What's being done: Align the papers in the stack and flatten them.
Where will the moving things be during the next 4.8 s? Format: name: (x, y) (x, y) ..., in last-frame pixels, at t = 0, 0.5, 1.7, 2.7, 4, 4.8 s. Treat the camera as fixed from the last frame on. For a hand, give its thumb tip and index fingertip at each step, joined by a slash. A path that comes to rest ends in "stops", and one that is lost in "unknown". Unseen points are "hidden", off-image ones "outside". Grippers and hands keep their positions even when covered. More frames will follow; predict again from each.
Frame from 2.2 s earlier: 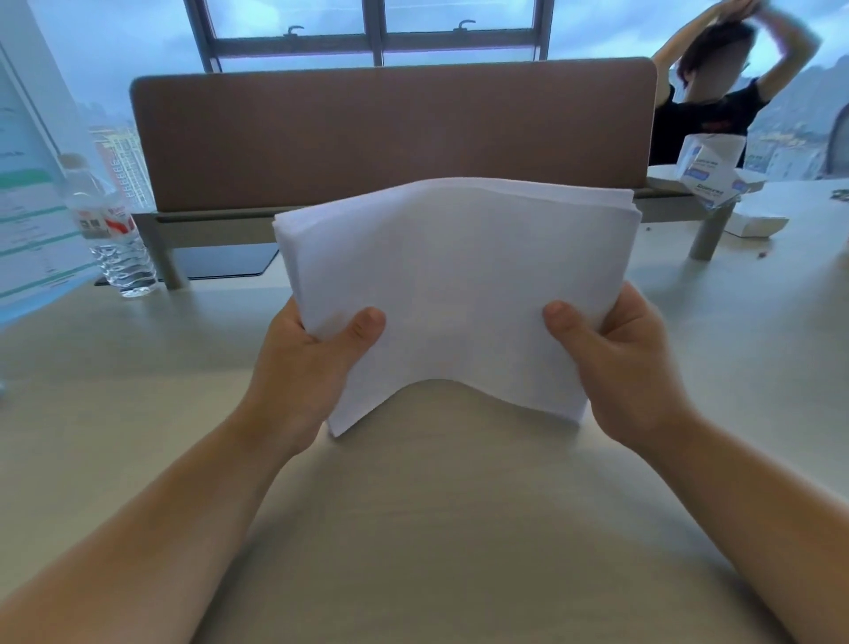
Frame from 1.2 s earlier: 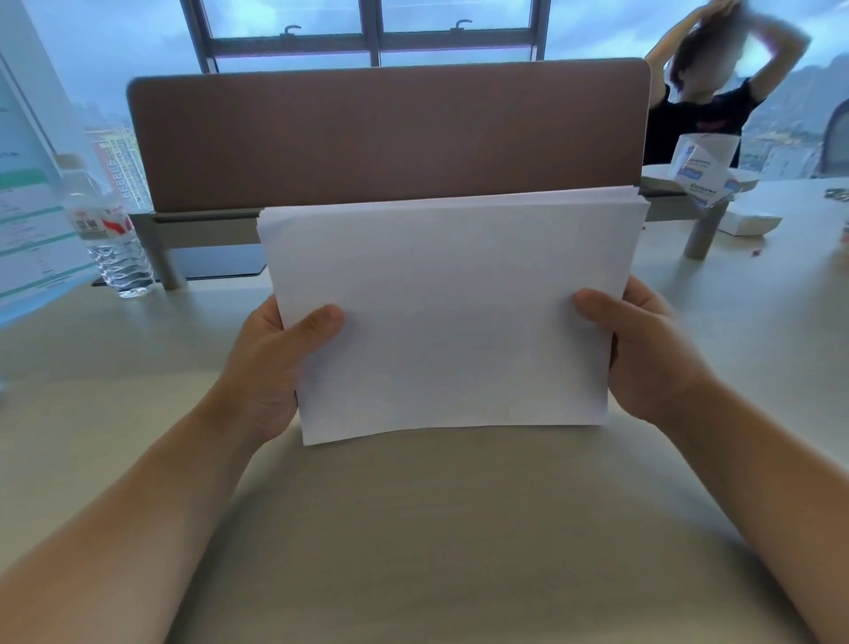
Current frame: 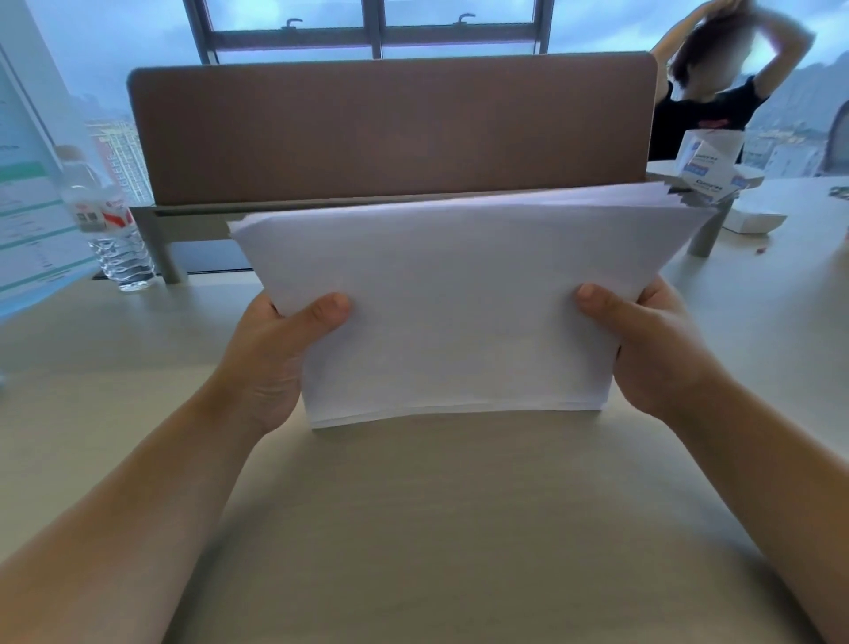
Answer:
stack of white papers: (462, 308) (461, 310) (456, 295) (455, 290) (463, 297) (469, 240)
left hand: (346, 305)/(354, 272) (356, 295)/(351, 266) (347, 297)/(344, 260) (375, 305)/(358, 276) (419, 347)/(427, 309) (378, 294)/(389, 265)
right hand: (577, 297)/(566, 259) (578, 299)/(564, 261) (571, 297)/(565, 261) (558, 335)/(534, 296) (522, 324)/(511, 297) (562, 285)/(563, 257)

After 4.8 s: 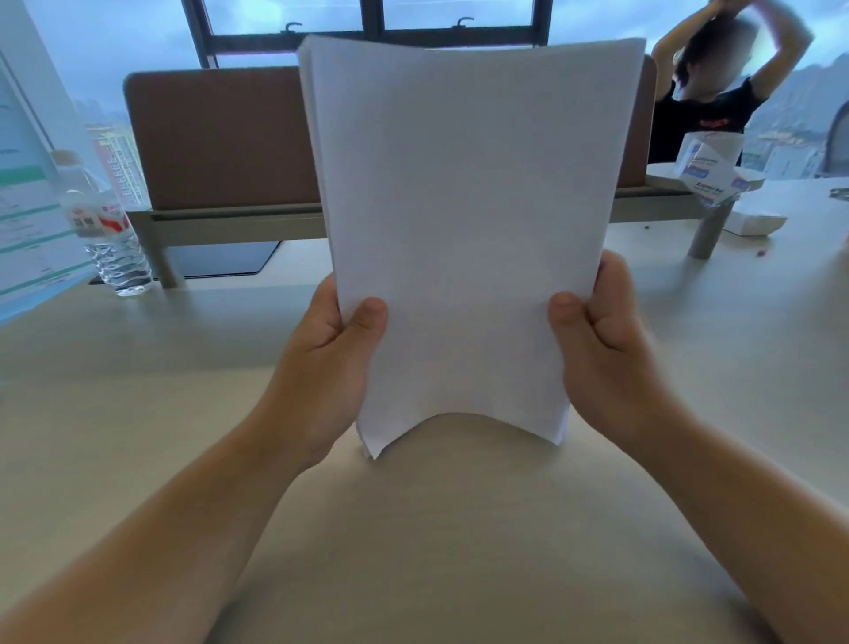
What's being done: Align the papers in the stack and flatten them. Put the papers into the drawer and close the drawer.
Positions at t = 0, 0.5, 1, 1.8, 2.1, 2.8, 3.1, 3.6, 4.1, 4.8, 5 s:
stack of white papers: (467, 246) (463, 265) (461, 271) (509, 388) (701, 515) outside outside outside outside outside outside
left hand: (375, 300)/(386, 271) (327, 270)/(359, 270) (332, 285)/(344, 307) (370, 346)/(399, 378) (493, 440)/(523, 490) outside outside outside outside outside outside
right hand: (561, 292)/(562, 263) (584, 283)/(579, 259) (577, 294)/(581, 279) (627, 370)/(611, 389) outside outside outside outside outside outside outside

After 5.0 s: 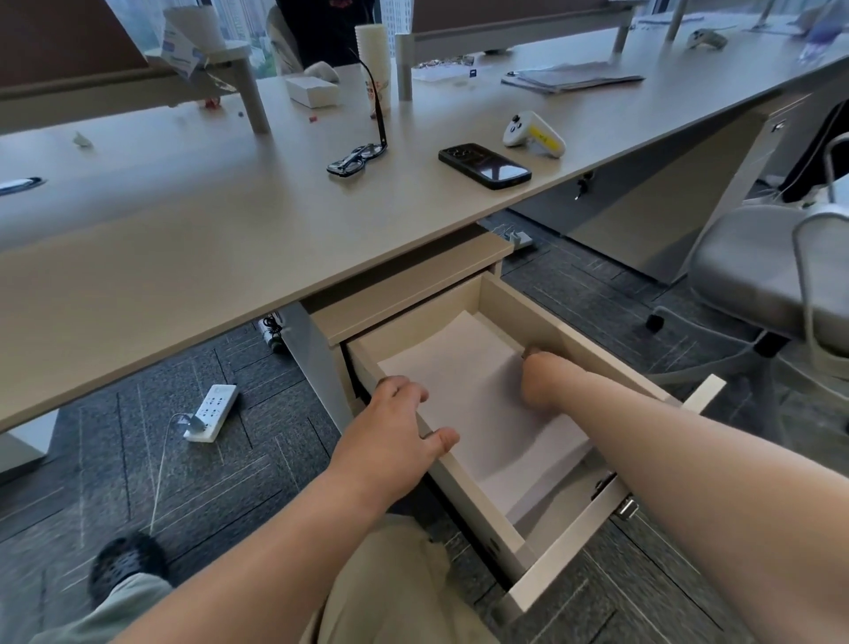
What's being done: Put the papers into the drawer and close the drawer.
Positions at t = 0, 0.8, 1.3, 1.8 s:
light wooden drawer: (511, 436) (504, 417) (450, 364) (424, 332)
left hand: (454, 424)/(424, 388) (457, 412)/(434, 379) (414, 430)/(381, 344) (361, 365)/(341, 308)
right hand: (532, 381)/(533, 369) (560, 482)/(537, 468) (456, 389)/(441, 315) (391, 341)/(386, 284)

